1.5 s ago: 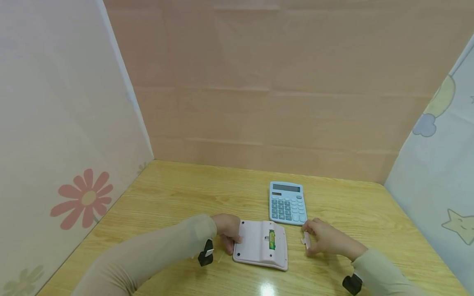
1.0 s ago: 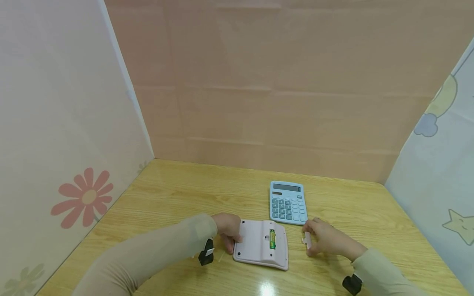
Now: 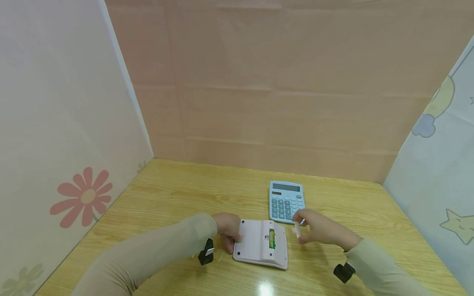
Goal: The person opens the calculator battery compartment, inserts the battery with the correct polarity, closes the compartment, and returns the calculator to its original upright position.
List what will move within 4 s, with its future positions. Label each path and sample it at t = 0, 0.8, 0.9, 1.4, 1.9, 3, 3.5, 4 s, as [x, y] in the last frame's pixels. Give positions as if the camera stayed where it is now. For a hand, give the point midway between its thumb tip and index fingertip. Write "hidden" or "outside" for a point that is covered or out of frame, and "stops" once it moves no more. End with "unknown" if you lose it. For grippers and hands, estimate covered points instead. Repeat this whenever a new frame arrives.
pink battery cover: [297, 230] [279, 230] [278, 231] [274, 234] stops
right hand: [299, 236] [279, 233] [279, 235] [275, 240] stops

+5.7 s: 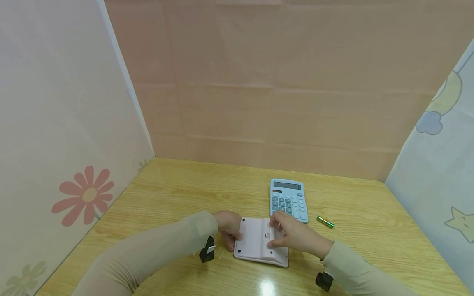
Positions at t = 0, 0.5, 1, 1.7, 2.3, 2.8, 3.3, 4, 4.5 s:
right hand: [272, 240] [272, 240] [275, 231] [274, 232] [273, 230] [277, 227] [312, 209] [315, 216] [296, 229]

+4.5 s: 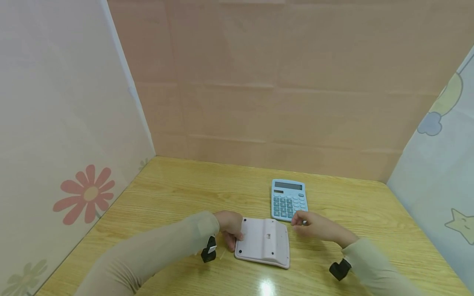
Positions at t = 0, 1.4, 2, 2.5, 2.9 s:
right hand: [297, 230] [287, 232] [286, 233] [286, 231] [287, 228]

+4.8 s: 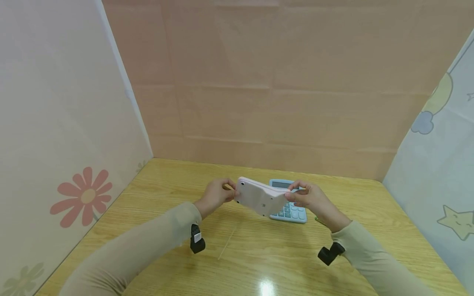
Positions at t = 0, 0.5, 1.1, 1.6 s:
left hand: [241, 194] [244, 190] [243, 192] [235, 185]

